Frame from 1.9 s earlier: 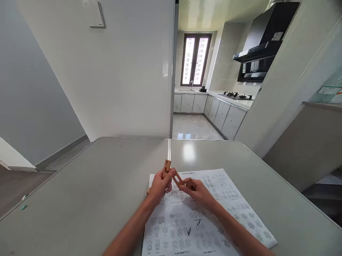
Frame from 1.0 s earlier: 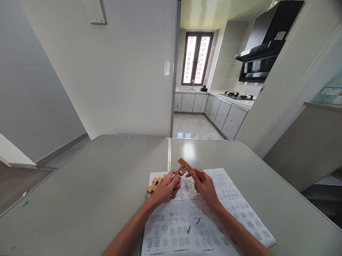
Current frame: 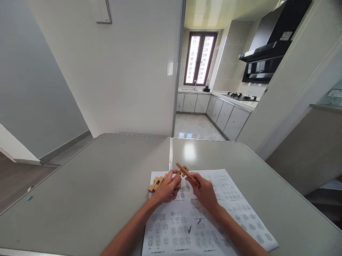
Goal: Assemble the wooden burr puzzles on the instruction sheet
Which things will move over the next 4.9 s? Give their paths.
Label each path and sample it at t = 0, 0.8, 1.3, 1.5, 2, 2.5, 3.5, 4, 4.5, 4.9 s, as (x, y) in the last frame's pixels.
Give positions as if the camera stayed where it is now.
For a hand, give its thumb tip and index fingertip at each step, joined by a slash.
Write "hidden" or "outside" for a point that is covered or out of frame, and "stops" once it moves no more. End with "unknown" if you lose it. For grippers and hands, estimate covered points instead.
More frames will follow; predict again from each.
dark wooden slat with C-shaped notch: (182, 173) (183, 172) (184, 172) (184, 172) (184, 171) (183, 172) (178, 165) stops
dark wooden slat with slot: (185, 173) (188, 172) (188, 172) (188, 171) (186, 172) (183, 174) (177, 169) stops
left hand: (182, 174)/(180, 177) (183, 176)/(183, 184) (183, 176)/(183, 184) (183, 176)/(183, 184) (185, 176)/(183, 184) (184, 175)/(185, 183) (179, 170)/(179, 177) stops
right hand: (189, 179)/(188, 179) (191, 179)/(190, 180) (192, 178)/(191, 181) (193, 178)/(191, 180) (193, 179)/(189, 179) (191, 180)/(188, 182) (189, 178)/(192, 175) (203, 165)/(194, 167) (198, 169)/(196, 175) (197, 169)/(197, 177)

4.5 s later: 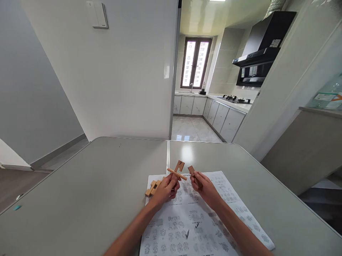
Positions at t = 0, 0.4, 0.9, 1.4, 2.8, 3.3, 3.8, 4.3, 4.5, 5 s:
dark wooden slat with C-shaped notch: (178, 170) (176, 169) (176, 169) (176, 169) (177, 170) (182, 174) (184, 178) (186, 176) (194, 168) (214, 166)
dark wooden slat with slot: (177, 174) (176, 173) (176, 173) (176, 173) (175, 173) (179, 178) (183, 184) (186, 175) (194, 168) (214, 166)
dark notched wooden slat: (194, 175) (193, 173) (195, 171) (196, 174) (186, 176) (185, 180) (181, 184) (184, 174) (193, 166) (213, 165)
left hand: (179, 175)/(178, 183) (177, 174)/(178, 181) (176, 174)/(176, 181) (177, 174)/(177, 181) (178, 176)/(177, 184) (182, 181)/(180, 190) (188, 190)/(186, 202) (186, 183)/(186, 198) (188, 186)/(184, 195) (189, 190)/(184, 196)
right hand: (196, 172)/(194, 178) (195, 172)/(194, 180) (195, 173)/(197, 178) (196, 172)/(194, 176) (193, 175)/(188, 176) (189, 180)/(186, 178) (188, 183)/(185, 181) (191, 178)/(189, 177) (197, 174)/(197, 172) (212, 169)/(214, 165)

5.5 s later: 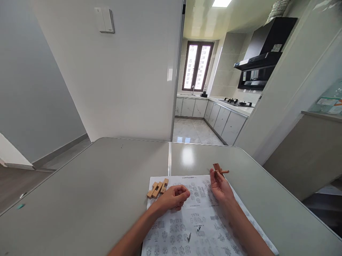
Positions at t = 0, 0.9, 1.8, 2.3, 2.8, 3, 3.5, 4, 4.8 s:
left hand: (192, 193)/(186, 198) (192, 193)/(188, 200) (192, 195)/(189, 200) (192, 195)/(189, 199) (192, 196)/(189, 199) (192, 196)/(189, 199) (191, 197)/(188, 199) (157, 167)/(155, 176) (153, 166)/(150, 174)
right hand: (215, 171)/(217, 170) (185, 185)/(188, 192) (184, 187)/(187, 193) stops

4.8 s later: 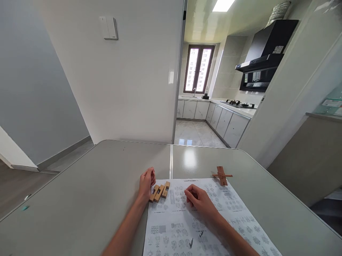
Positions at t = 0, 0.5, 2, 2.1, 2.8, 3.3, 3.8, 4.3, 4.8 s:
light notched wooden block: (154, 193) (158, 197) (158, 197) (158, 197) (158, 197) (158, 197) (158, 197) (160, 193) (169, 196)
light notched wooden block: (159, 193) (163, 194) (163, 194) (163, 194) (163, 194) (163, 194) (163, 194) (165, 193) (173, 195)
light notched wooden block: (166, 189) (166, 189) (166, 189) (166, 189) (166, 189) (166, 189) (166, 189) (169, 189) (175, 192)
left hand: (155, 168)/(152, 177) (163, 172)/(160, 182) (163, 172)/(160, 182) (163, 172)/(160, 181) (163, 172)/(160, 181) (162, 172)/(160, 183) (163, 212)/(164, 187) (165, 206)/(165, 187) (174, 206)/(175, 185)
right hand: (185, 190)/(188, 198) (185, 190)/(188, 197) (185, 189)/(187, 197) (185, 189)/(187, 197) (184, 189)/(187, 197) (184, 189)/(186, 197) (184, 189)/(186, 198) (183, 190)/(186, 198) (180, 195)/(178, 196)

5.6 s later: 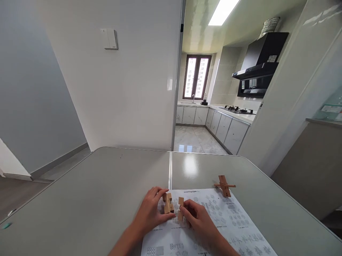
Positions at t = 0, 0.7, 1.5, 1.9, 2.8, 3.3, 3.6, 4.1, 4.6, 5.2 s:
light notched wooden block: (166, 204) (170, 211) (167, 208) (168, 206) (162, 201) (164, 201) (164, 200) (164, 200) (167, 201) (172, 203)
light notched wooden block: (170, 203) (175, 210) stops
light notched wooden block: (181, 209) (181, 208) (181, 205) (183, 203) (183, 203) (183, 203) (184, 202) (183, 203) (183, 201) (178, 209)
left hand: (173, 216)/(171, 192) (178, 227)/(176, 203) (173, 223)/(173, 196) (177, 221)/(171, 199) (171, 210)/(167, 190) (169, 212)/(165, 196) (169, 210)/(167, 193) (168, 209)/(166, 191) (170, 209)/(168, 192) (177, 218)/(174, 195)
right hand: (180, 207)/(182, 214) (181, 207)/(181, 214) (184, 202)/(179, 204) (185, 202)/(179, 204) (186, 202)/(180, 207) (185, 202)/(181, 206) (185, 202)/(180, 205) (185, 203)/(181, 206) (185, 205)/(181, 203) (185, 209)/(180, 207)

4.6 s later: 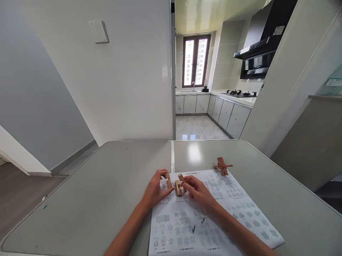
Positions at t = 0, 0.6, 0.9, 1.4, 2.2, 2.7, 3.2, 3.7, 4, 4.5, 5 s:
light notched wooden block: (169, 181) (173, 183) (176, 183) (177, 184) (178, 185) (173, 179) (168, 180) (171, 184) stops
light notched wooden block: (178, 188) (178, 188) (178, 188) (178, 188) (178, 188) (178, 188) (178, 188) (180, 183) (167, 176) (173, 181) (181, 182)
light notched wooden block: (182, 181) (178, 187) (179, 187) (179, 185) (180, 185) (187, 172) (188, 172) (186, 175) (184, 176) (183, 180) (186, 181)
left hand: (173, 188)/(169, 175) (179, 195)/(175, 177) (181, 197)/(178, 176) (183, 197)/(179, 176) (185, 198)/(180, 178) (178, 186)/(173, 171) (174, 183)/(170, 171) (184, 194)/(180, 177) (160, 169)/(175, 175) (172, 177)/(183, 182) (185, 193)/(179, 175)
right hand: (184, 183)/(181, 183) (184, 186)/(181, 186) (184, 186)/(181, 185) (185, 183)/(181, 184) (186, 184)/(184, 185) (194, 173)/(190, 172) (194, 173)/(190, 174) (191, 177)/(187, 175) (190, 179)/(185, 176) (189, 182)/(184, 177) (191, 181)/(185, 180)

